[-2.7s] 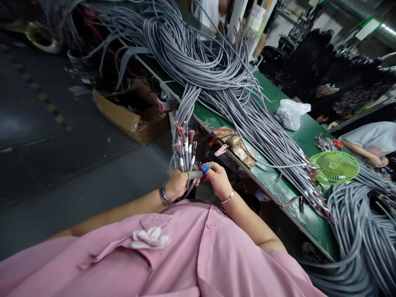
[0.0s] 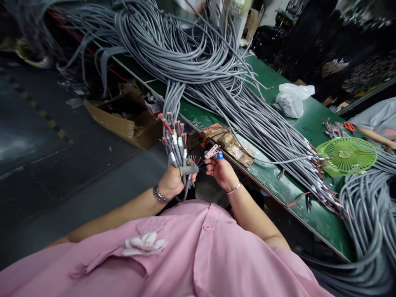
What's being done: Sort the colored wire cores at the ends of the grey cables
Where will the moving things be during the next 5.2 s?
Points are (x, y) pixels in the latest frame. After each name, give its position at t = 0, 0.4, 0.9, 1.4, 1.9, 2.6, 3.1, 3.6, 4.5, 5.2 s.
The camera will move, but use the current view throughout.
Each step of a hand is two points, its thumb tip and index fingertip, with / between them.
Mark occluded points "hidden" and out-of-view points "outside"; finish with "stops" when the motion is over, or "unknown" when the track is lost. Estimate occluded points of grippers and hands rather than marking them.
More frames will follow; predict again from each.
bundle of grey cables: (178, 156) (186, 150) (189, 152) (180, 155) (183, 153) (182, 155) (181, 155) (180, 154) (181, 160) (179, 155)
left hand: (196, 168)/(192, 170) (200, 164)/(197, 165) (203, 165)/(199, 167) (198, 167)/(195, 170) (202, 165)/(200, 167) (200, 166)/(199, 170) (200, 164)/(197, 167) (200, 165)/(198, 167) (201, 171)/(198, 175) (199, 167)/(196, 171)
right hand: (219, 152)/(209, 158) (220, 148)/(209, 155) (220, 146)/(210, 151) (217, 151)/(212, 153) (222, 147)/(210, 152) (224, 147)/(210, 152) (219, 148)/(210, 151) (219, 146)/(210, 150) (205, 166)/(204, 167) (221, 152)/(211, 156)

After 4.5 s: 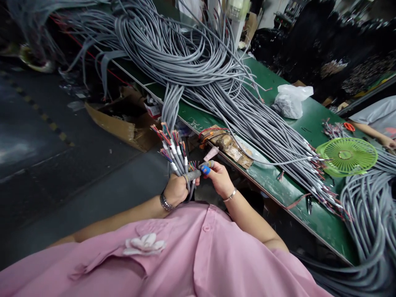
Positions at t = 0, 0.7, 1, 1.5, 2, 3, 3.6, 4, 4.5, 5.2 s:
bundle of grey cables: (179, 163) (177, 158) (182, 153) (186, 155) (178, 158) (179, 157) (176, 161) (176, 163) (191, 168) (168, 158)
left hand: (199, 173)/(196, 178) (197, 169)/(194, 173) (199, 166)/(197, 169) (203, 168)/(200, 172) (197, 170)/(194, 172) (200, 167)/(196, 170) (197, 169)/(195, 169) (198, 172)/(199, 174) (198, 177)/(199, 193) (185, 167)/(187, 165)
right hand: (203, 169)/(202, 169) (220, 154)/(209, 158) (220, 151)/(212, 157) (219, 148)/(212, 153) (222, 149)/(210, 155) (220, 148)/(211, 152) (222, 157)/(213, 162) (221, 165)/(217, 163) (198, 173)/(199, 171) (201, 177)/(200, 176)

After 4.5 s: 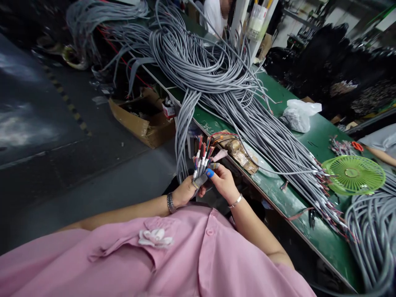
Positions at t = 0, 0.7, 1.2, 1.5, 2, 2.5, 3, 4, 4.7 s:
bundle of grey cables: (200, 167) (182, 155) (186, 160) (151, 152) (149, 151) (196, 165) (197, 162) (192, 159) (191, 161)
single grey cable: hidden (206, 181) (208, 182) (219, 187) (214, 195) (205, 182) hidden hidden hidden
left hand: (206, 176)/(205, 192) (196, 165)/(197, 164) (201, 172)/(202, 173) (162, 164)/(170, 165) (166, 161)/(170, 163) (207, 180)/(202, 190) (208, 176)/(207, 177) (208, 171)/(207, 171) (207, 173)/(205, 172)
right hand: (207, 172)/(207, 170) (209, 176)/(207, 176) (212, 179)/(210, 180) (226, 179)/(225, 184) (221, 194)/(219, 199) (211, 174)/(207, 176) (216, 168)/(212, 173) (213, 172)/(213, 174) (213, 170)/(212, 171)

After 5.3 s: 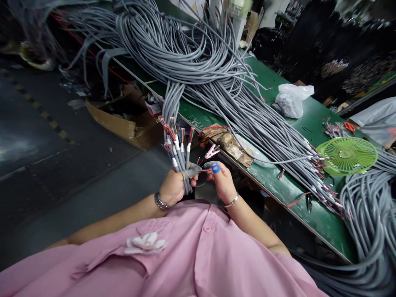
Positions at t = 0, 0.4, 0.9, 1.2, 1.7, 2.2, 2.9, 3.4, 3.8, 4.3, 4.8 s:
bundle of grey cables: (181, 159) (184, 154) (188, 154) (188, 155) (183, 158) (188, 158) (189, 155) (185, 157) (184, 156) (188, 155) (192, 158)
right hand: (213, 165)/(208, 167) (219, 150)/(211, 156) (220, 145)/(211, 153) (223, 146)/(211, 152) (217, 148)/(211, 153) (221, 149)/(213, 155) (219, 146)/(211, 152) (221, 147)/(210, 150) (222, 150)/(212, 156) (220, 146)/(213, 151) (220, 146)/(214, 151)

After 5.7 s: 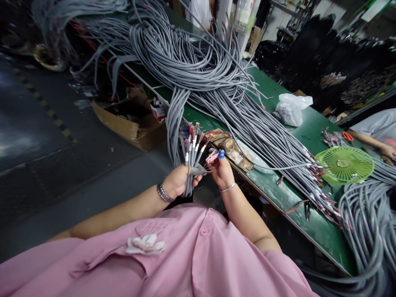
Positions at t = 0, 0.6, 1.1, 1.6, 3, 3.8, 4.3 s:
bundle of grey cables: (191, 157) (187, 162) (187, 159) (184, 160) (183, 165) (188, 158) (187, 160)
left hand: (203, 171)/(202, 172) (200, 175)/(198, 175) (200, 171)/(200, 170) (198, 172)/(198, 173) (198, 178)/(196, 179) (201, 170)/(200, 171) (201, 173)/(200, 174)
right hand: (222, 151)/(214, 156) (221, 153)/(214, 156) (220, 151)/(212, 154) (221, 152)/(211, 157) (222, 160)/(216, 164) (221, 151)/(213, 155) (225, 153)/(212, 158)

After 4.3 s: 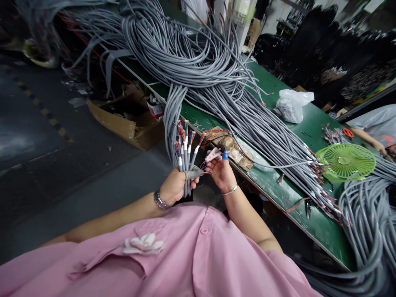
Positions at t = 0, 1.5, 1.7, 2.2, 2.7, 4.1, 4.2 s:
left hand: (200, 173)/(199, 174) (201, 178)/(199, 183) (200, 177)/(198, 182) (199, 179)/(197, 183) (198, 179)/(196, 182) (199, 167)/(199, 169) (199, 167)/(200, 169)
right hand: (225, 152)/(212, 157) (201, 172)/(202, 172) (202, 170)/(204, 171) (202, 168)/(202, 170) (203, 170)/(204, 173) (218, 151)/(213, 156) (218, 151)/(213, 155)

